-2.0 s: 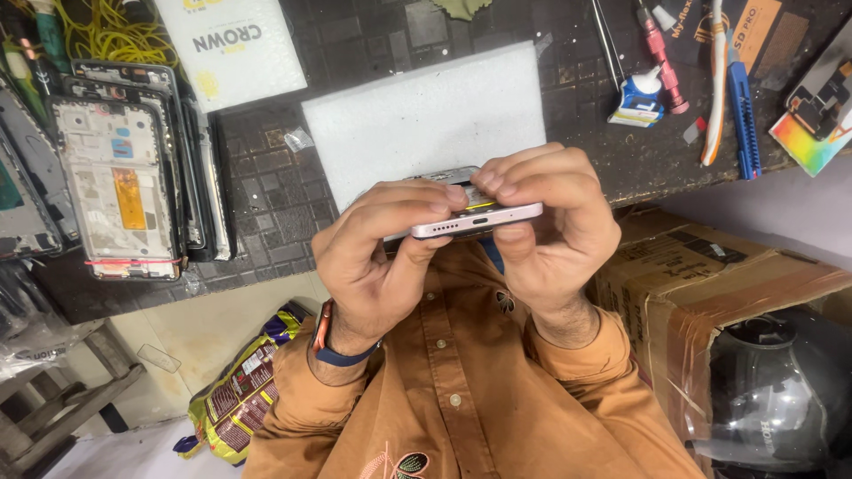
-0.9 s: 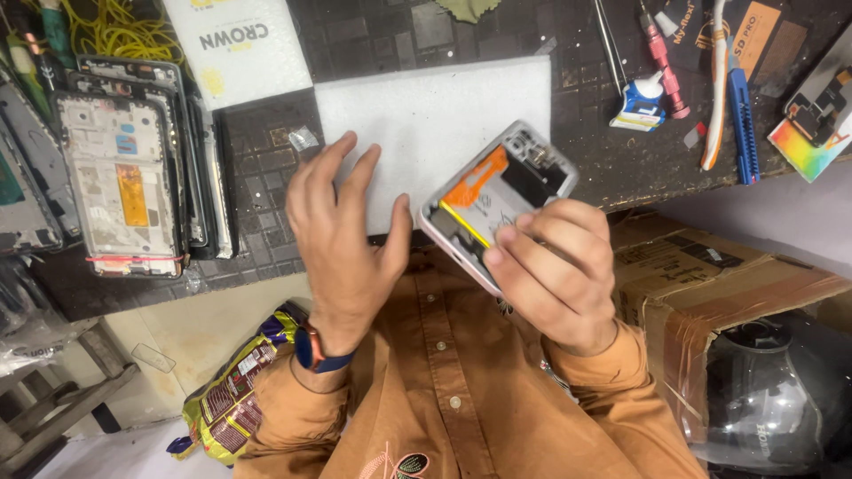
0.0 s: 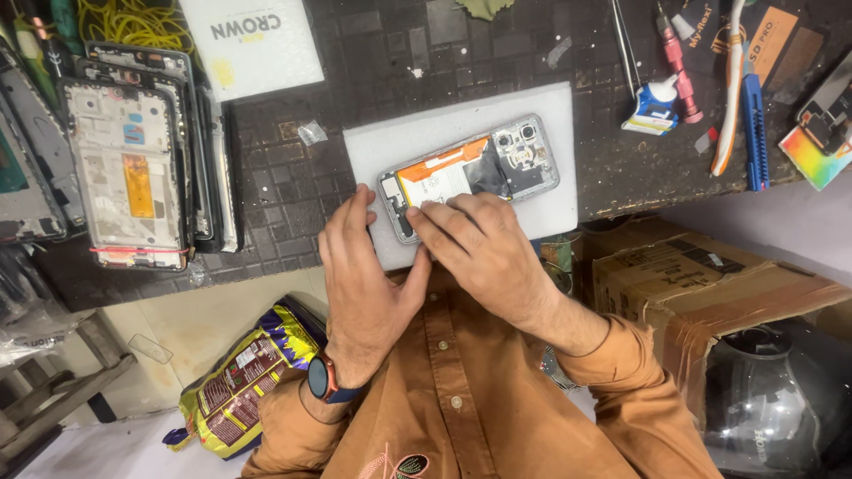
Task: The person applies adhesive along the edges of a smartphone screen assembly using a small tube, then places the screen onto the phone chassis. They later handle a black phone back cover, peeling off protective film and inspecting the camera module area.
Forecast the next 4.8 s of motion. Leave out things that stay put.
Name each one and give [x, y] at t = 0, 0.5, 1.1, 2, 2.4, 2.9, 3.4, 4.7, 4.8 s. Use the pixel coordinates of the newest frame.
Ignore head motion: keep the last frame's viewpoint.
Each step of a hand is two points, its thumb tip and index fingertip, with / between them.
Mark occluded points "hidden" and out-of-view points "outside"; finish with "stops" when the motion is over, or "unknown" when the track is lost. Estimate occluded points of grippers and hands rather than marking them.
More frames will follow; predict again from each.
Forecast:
white Crown box: [253, 40] [253, 40] [253, 40] [253, 40] outside outside hidden outside outside
left hand: [419, 248]/[362, 190] [419, 248]/[365, 192] [422, 243]/[370, 176] [346, 96]/[225, 32] [303, 40]/outside outside unknown
right hand: [436, 245]/[415, 209] [436, 248]/[416, 212] [509, 194]/[569, 148] [524, 181]/[574, 142] [528, 183]/[572, 147] [529, 186]/[571, 149] [535, 186]/[579, 152] [530, 188]/[569, 156] [531, 188]/[570, 157]

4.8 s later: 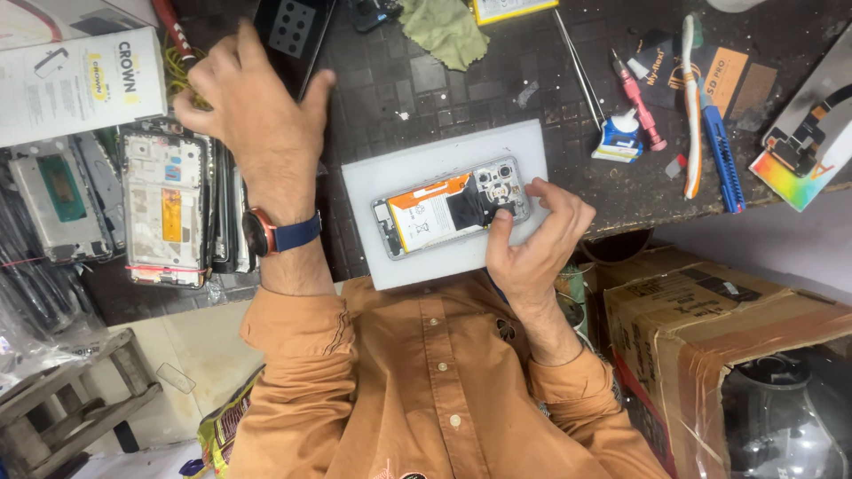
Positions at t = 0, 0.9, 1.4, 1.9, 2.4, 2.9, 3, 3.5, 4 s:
phone back cover, black inside and pink outside: [293, 33] [244, 109] [355, 247] [224, 212] [279, 235] [301, 250] [295, 250] [307, 275] [318, 308]
left hand: [331, 77]/[241, 27] [237, 93]/[252, 62] [376, 262]/[429, 239] [147, 307]/[221, 204] [346, 249]/[344, 196] [369, 252]/[363, 210] [366, 253]/[358, 211] [380, 264]/[366, 229] [397, 279]/[378, 248]
right hand: [505, 210]/[537, 182] [504, 221]/[548, 180] [453, 244]/[490, 164] [394, 222]/[393, 214] [420, 241]/[430, 234] [438, 229]/[444, 226] [446, 226]/[446, 224] [441, 229]/[451, 209] [456, 221]/[461, 211]

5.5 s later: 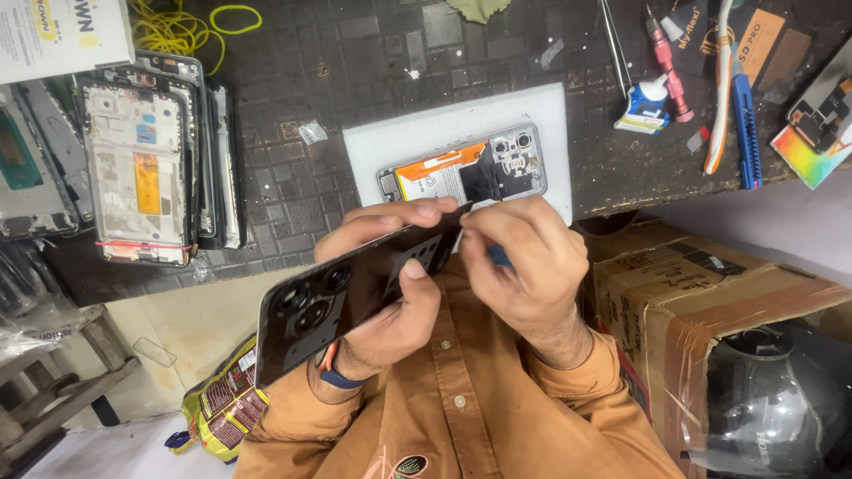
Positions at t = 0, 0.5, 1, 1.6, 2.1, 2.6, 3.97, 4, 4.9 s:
phone back cover, black inside and pink outside: [357, 290] [406, 316] [437, 342] [416, 328] [448, 349] [398, 335] [398, 220] [399, 220] [479, 251]
left hand: [420, 259]/[389, 221] [450, 263]/[426, 246] [481, 276]/[450, 269] [448, 266]/[424, 264] [494, 298]/[456, 284] [456, 280]/[419, 268] [433, 251]/[440, 183] [433, 251]/[440, 184] [490, 262]/[490, 230]
right hand: [475, 224]/[475, 216] [478, 214]/[491, 199] [474, 221]/[492, 205] [480, 214]/[491, 199] [478, 225]/[495, 208] [492, 228]/[503, 226] [575, 307]/[601, 313] [584, 292]/[605, 294] [525, 240]/[536, 225]

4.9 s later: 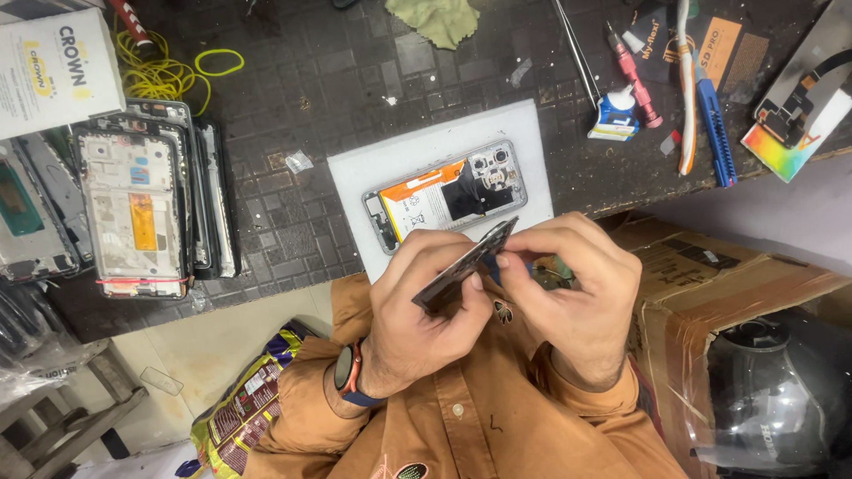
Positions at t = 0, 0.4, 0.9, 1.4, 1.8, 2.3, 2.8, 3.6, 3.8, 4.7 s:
phone back cover, black inside and pink outside: [463, 266] [480, 277] [458, 245] [457, 244] [454, 243] [456, 244] [487, 261] [496, 259] [491, 262] [489, 300]
long black adhesive strip: hidden hidden hidden hidden hidden hidden hidden [552, 233] [623, 196] hidden
left hand: [475, 276]/[471, 245] [482, 288]/[478, 262] [470, 270]/[459, 234] [462, 271]/[456, 236] [464, 272]/[458, 234] [465, 268]/[454, 237] [478, 281]/[474, 243] [484, 281]/[485, 247] [487, 288]/[477, 256] [481, 330]/[485, 283]
right hand: [507, 252]/[515, 238] [507, 264]/[512, 252] [512, 238]/[516, 226] [485, 245]/[495, 239] [484, 244]/[496, 241] [487, 246]/[494, 236] [493, 250]/[507, 238] [587, 223]/[581, 226] [683, 174]/[668, 207] [843, 56]/[828, 77]

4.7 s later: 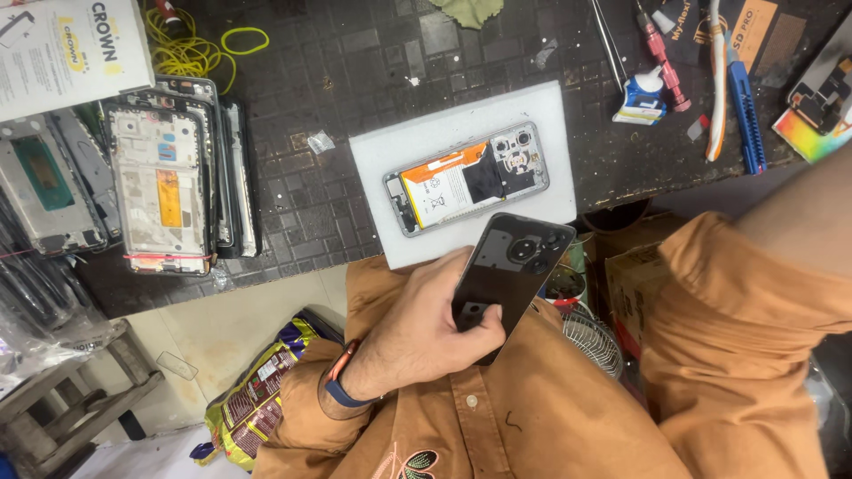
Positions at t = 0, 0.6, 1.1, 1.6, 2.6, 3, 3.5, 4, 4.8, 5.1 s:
phone back cover, black inside and pink outside: [506, 285] [482, 269] [480, 256] [491, 265] [475, 255] [467, 245] [469, 239] [465, 237] [479, 250] [479, 257]
left hand: [497, 314]/[502, 267] [480, 304]/[485, 252] [475, 290]/[482, 238] [487, 293]/[499, 245] [476, 285]/[481, 246] [469, 275]/[472, 235] [470, 269]/[471, 228] [467, 267]/[470, 227] [471, 288]/[471, 245] [469, 292]/[459, 257]
right hand: outside outside [844, 247]/[844, 247] [821, 398]/[824, 395] [735, 260]/[734, 238] [734, 264]/[730, 258] [682, 237]/[667, 232] [687, 240]/[701, 218] [580, 233]/[586, 206] [549, 222]/[554, 204]

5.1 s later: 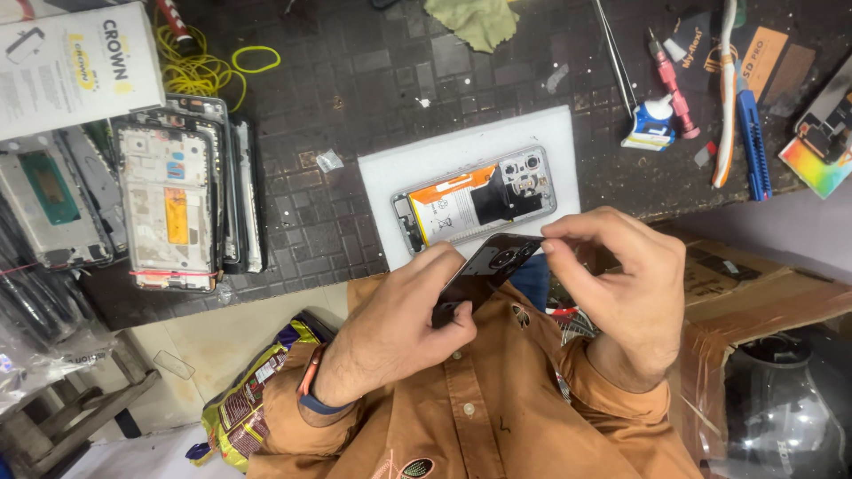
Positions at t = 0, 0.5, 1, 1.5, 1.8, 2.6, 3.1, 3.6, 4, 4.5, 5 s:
phone back cover, black inside and pink outside: [479, 277] [478, 280] [468, 268] [458, 285] [462, 294] [419, 205] [397, 213] [391, 218] [382, 215] [381, 208] [362, 201]
left hand: [469, 312]/[459, 276] [466, 315]/[458, 282] [462, 304]/[448, 261] [449, 320]/[441, 281] [450, 330]/[451, 280] [408, 318]/[426, 151] [408, 283]/[441, 161] [435, 287]/[448, 176] [432, 290]/[431, 175] [436, 273]/[425, 166] [430, 246]/[394, 150]
right hand: [549, 243]/[554, 226] [538, 241]/[550, 234] [529, 222]/[540, 221] [666, 176]/[665, 174] [530, 255]/[516, 217] [542, 239]/[556, 219] [485, 300]/[533, 216] [485, 301]/[529, 229] [480, 309]/[521, 224] [484, 278]/[514, 206] [486, 271]/[495, 260]

